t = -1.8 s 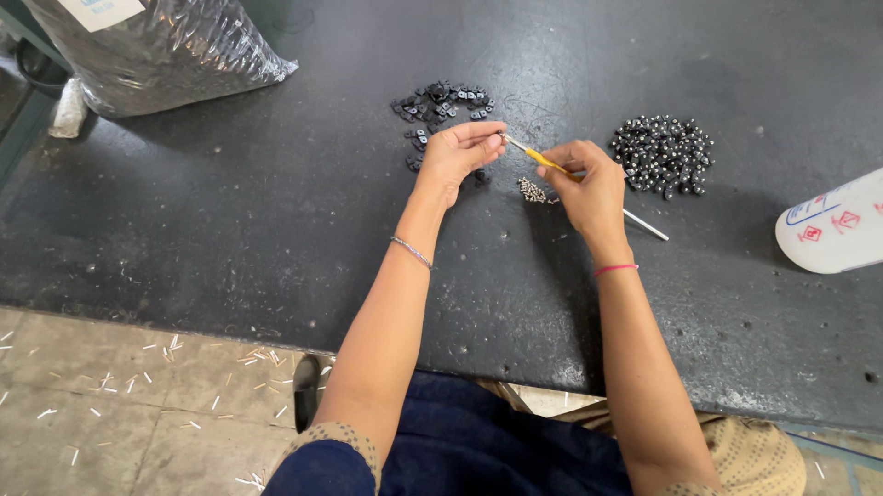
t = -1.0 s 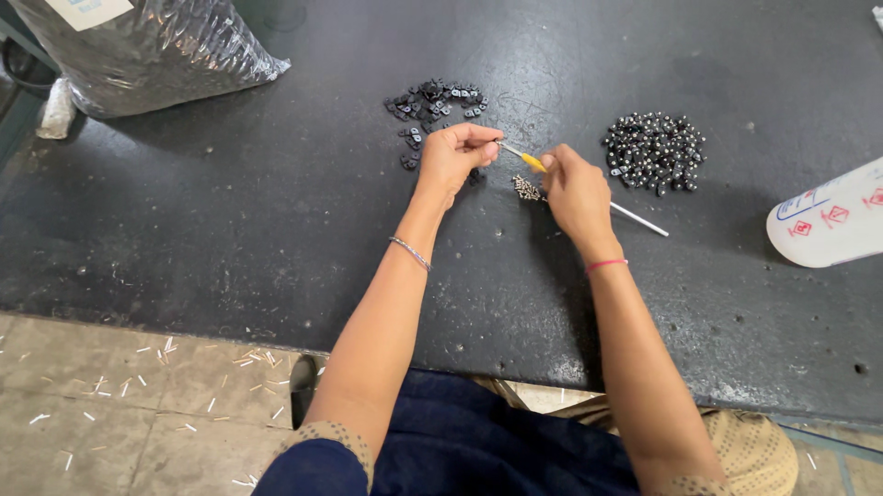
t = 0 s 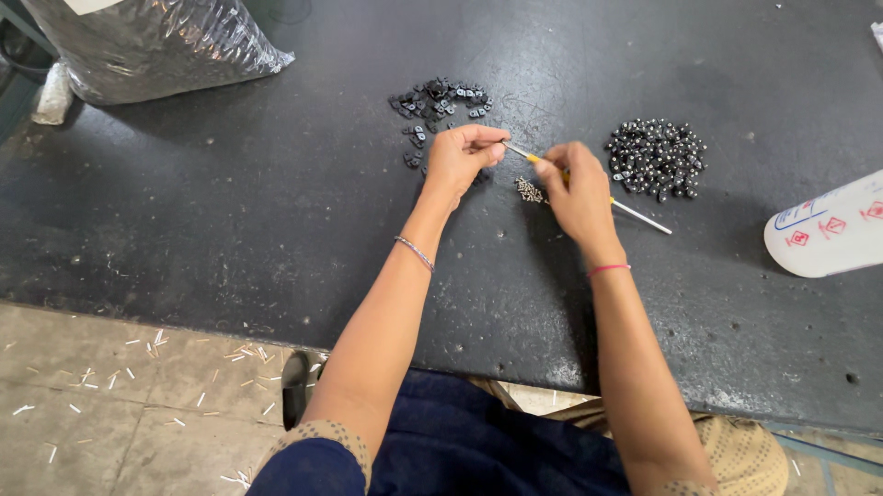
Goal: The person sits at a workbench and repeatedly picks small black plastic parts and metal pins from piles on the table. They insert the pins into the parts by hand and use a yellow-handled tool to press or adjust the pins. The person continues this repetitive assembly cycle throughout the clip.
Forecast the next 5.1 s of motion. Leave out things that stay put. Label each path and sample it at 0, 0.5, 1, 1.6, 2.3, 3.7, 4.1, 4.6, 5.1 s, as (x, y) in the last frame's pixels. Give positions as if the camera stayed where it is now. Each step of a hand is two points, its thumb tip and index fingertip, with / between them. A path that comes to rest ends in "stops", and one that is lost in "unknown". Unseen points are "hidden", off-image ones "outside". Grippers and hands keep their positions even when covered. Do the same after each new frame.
left hand: (501, 151)/(505, 135) (499, 149)/(503, 133) (500, 148)/(504, 131) (499, 147)/(502, 130) (502, 148)/(506, 132) (461, 146)/(456, 138) (479, 170)/(474, 158) (509, 140)/(505, 133) (507, 140)/(502, 132)
right hand: (541, 163)/(554, 162) (545, 171)/(560, 164) (556, 162)/(556, 159) (548, 162)/(557, 159) (558, 154)/(556, 160) (662, 132)/(662, 126) (554, 193)/(551, 187) (552, 201)/(546, 188) (550, 195)/(545, 179)

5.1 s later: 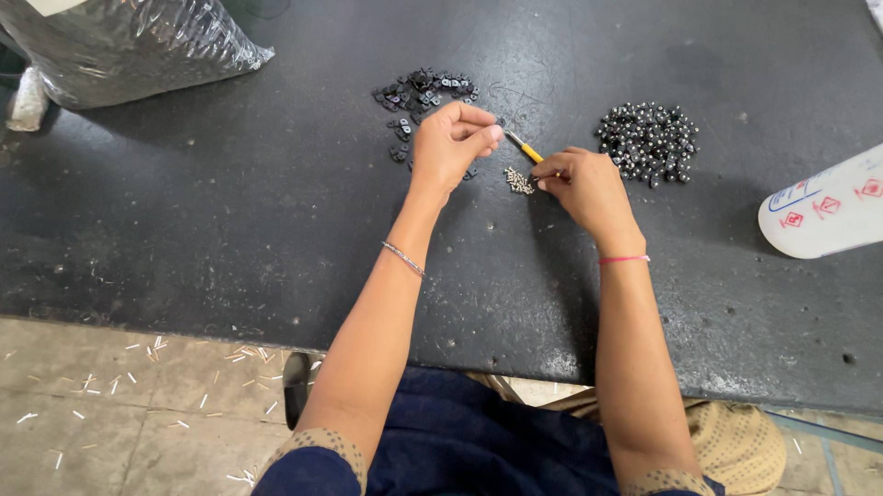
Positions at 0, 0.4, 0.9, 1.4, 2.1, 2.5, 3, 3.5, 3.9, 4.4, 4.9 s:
small black plastic part: (499, 121) (505, 134) (525, 144) (531, 146) (536, 147) (537, 148) (499, 114) (504, 123) (518, 133) (528, 137) (531, 144)
left hand: (497, 130)/(491, 122) (502, 144)/(501, 128) (519, 152)/(515, 142) (525, 155)/(525, 147) (528, 154)/(528, 147) (529, 155)/(529, 148) (490, 114)/(487, 113) (505, 132)/(509, 119) (516, 140)/(518, 133) (524, 144)/(518, 139) (526, 146)/(522, 139)
right hand: (542, 184)/(537, 168) (539, 172)/(540, 167) (533, 146)/(543, 141) (537, 145)/(542, 145) (543, 146)/(540, 138) (544, 143)/(544, 143) (537, 183)/(528, 170) (528, 182)/(528, 173) (535, 145)/(543, 144) (534, 143)/(539, 138) (537, 146)/(541, 131)

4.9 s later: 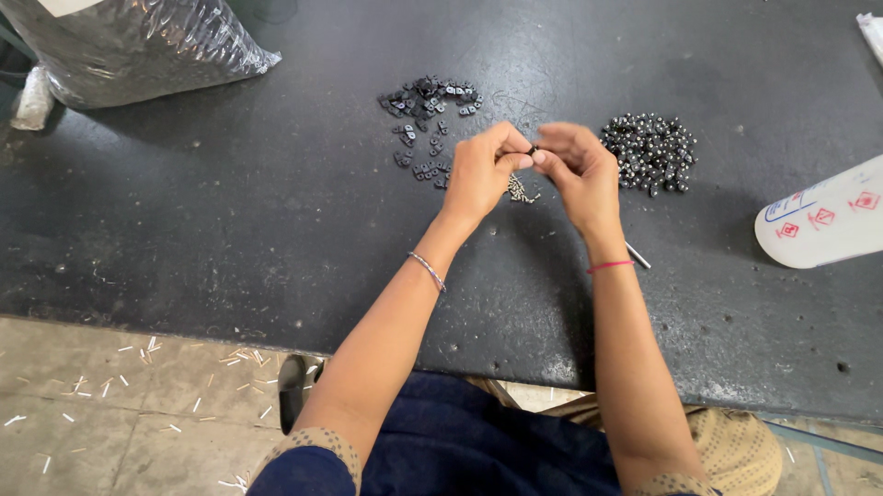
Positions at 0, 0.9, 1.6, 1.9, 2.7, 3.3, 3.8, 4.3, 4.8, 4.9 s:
yellow-handled metal tool: (581, 200) (581, 200) (582, 193) (574, 180) stops
small black plastic part: (533, 152) (546, 154) (500, 119) (492, 124) (493, 125) (492, 133) stops
left hand: (528, 153)/(524, 147) (547, 169)/(543, 149) (494, 120)/(501, 111) (487, 123)/(495, 115) (486, 122)/(494, 117) (490, 133)/(495, 127) stops
right hand: (539, 154)/(543, 139) (549, 151)/(551, 151) (551, 165)/(560, 162) (543, 154)/(546, 147) (539, 164)/(546, 153) (540, 164)/(545, 157) stops

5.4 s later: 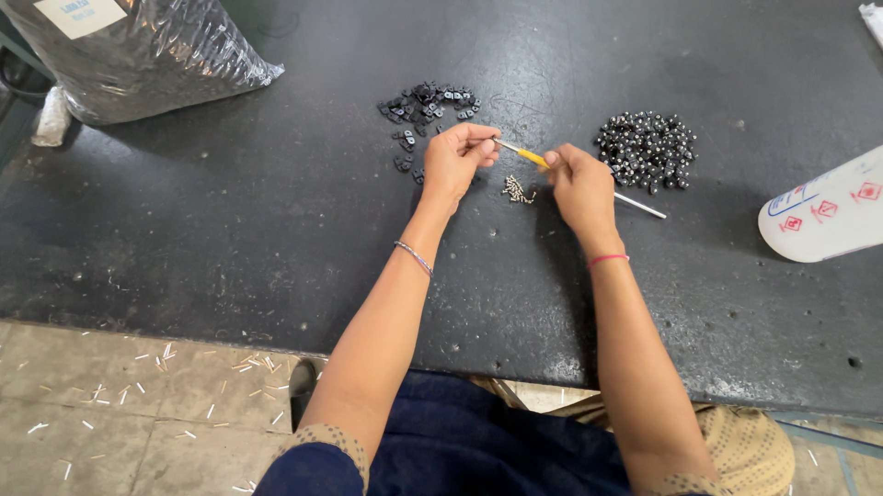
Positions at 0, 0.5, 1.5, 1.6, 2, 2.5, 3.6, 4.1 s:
yellow-handled metal tool: (579, 178) (579, 178) (580, 188) (589, 189) (599, 196) stops
small black plastic part: (494, 139) (495, 139) (499, 137) (495, 137) (516, 156) hidden hidden hidden
small black plastic part: hidden hidden hidden hidden hidden hidden (492, 150) (520, 153)
left hand: (490, 143)/(496, 133) (492, 143)/(498, 131) (494, 143)/(501, 132) (492, 139)/(499, 131) (511, 154)/(516, 138) (453, 131)/(452, 117) (493, 155)/(483, 145) (515, 162)/(511, 154)
right hand: (549, 154)/(549, 164) (542, 160)/(548, 158) (550, 157)/(545, 166) (555, 156)/(551, 159) (522, 162)/(524, 147) (650, 136)/(672, 120) (540, 200)/(537, 187) (530, 157)/(537, 154)

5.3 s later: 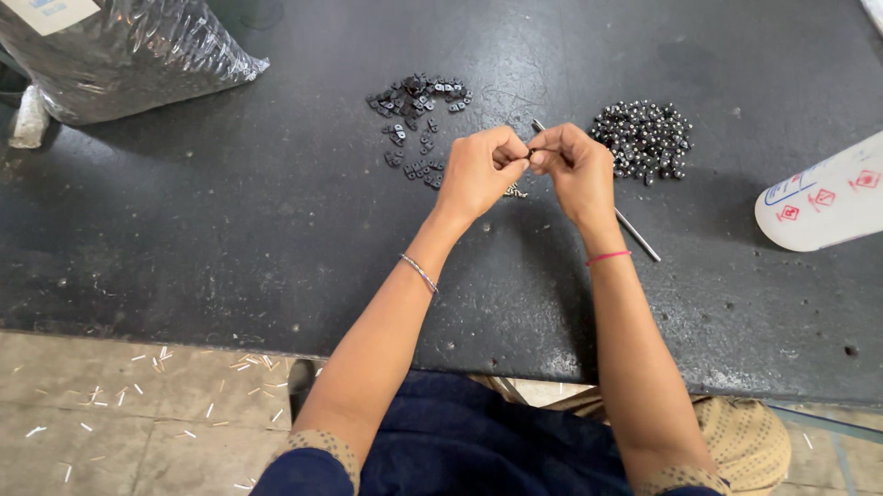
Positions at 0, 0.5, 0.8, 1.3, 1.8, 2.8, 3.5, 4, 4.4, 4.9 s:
small black plastic part: (530, 156) (493, 119) (490, 110) (487, 111) (486, 112) (535, 139) (533, 145) (534, 156) (533, 151) hidden
left hand: (522, 162)/(521, 157) (484, 117)/(480, 112) (489, 117)/(496, 105) (487, 117)/(493, 108) (489, 118)/(494, 113) (528, 148)/(524, 141) (525, 152)/(523, 146) (527, 158)/(526, 151) (529, 152)/(528, 147) (429, 135)/(425, 127)
right hand: (538, 151)/(535, 146) (532, 202)/(527, 183) (526, 189)/(526, 180) (542, 154)/(537, 144) (546, 149)/(545, 142) (542, 143)/(546, 137) (538, 148)/(542, 135) (538, 154)/(540, 146) (538, 149)/(539, 142) (643, 127)/(650, 110)

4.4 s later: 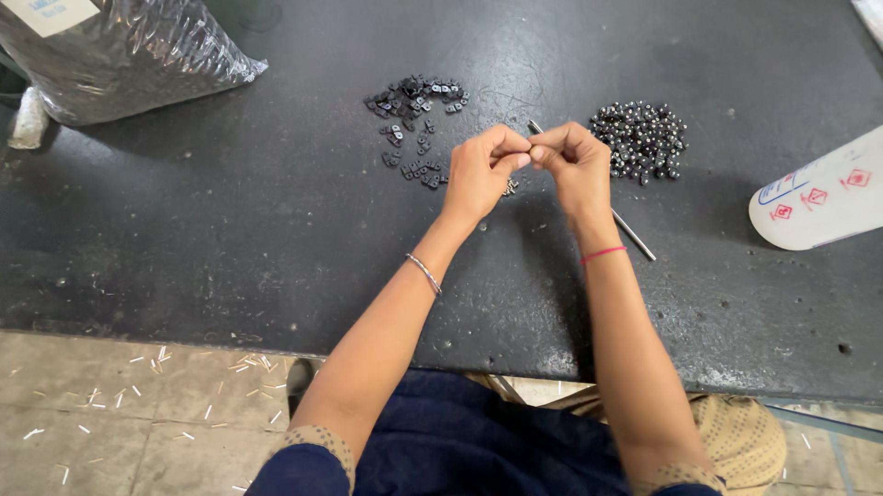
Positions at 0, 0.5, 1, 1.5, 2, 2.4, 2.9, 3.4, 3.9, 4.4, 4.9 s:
small black plastic part: hidden hidden hidden (489, 140) (509, 149) (510, 150) (516, 157) (525, 143) (507, 120) (504, 133) (518, 142)
left hand: (526, 153)/(525, 148) (426, 136)/(423, 128) (434, 167)/(430, 156) (485, 147)/(482, 133) (502, 155)/(498, 146) (504, 160)/(500, 149) (509, 162)/(508, 154) (518, 148)/(516, 139) (498, 123)/(497, 116) (503, 142)/(500, 131) (513, 152)/(509, 144)
right hand: (534, 149)/(536, 143) (639, 128)/(645, 111) (532, 180)/(528, 164) (522, 188)/(519, 176) (515, 154)/(523, 149) (515, 155)/(524, 151) (521, 159)/(522, 149) (533, 143)/(529, 136) (510, 175)/(506, 163) (520, 156)/(523, 150) (525, 144)/(532, 141)

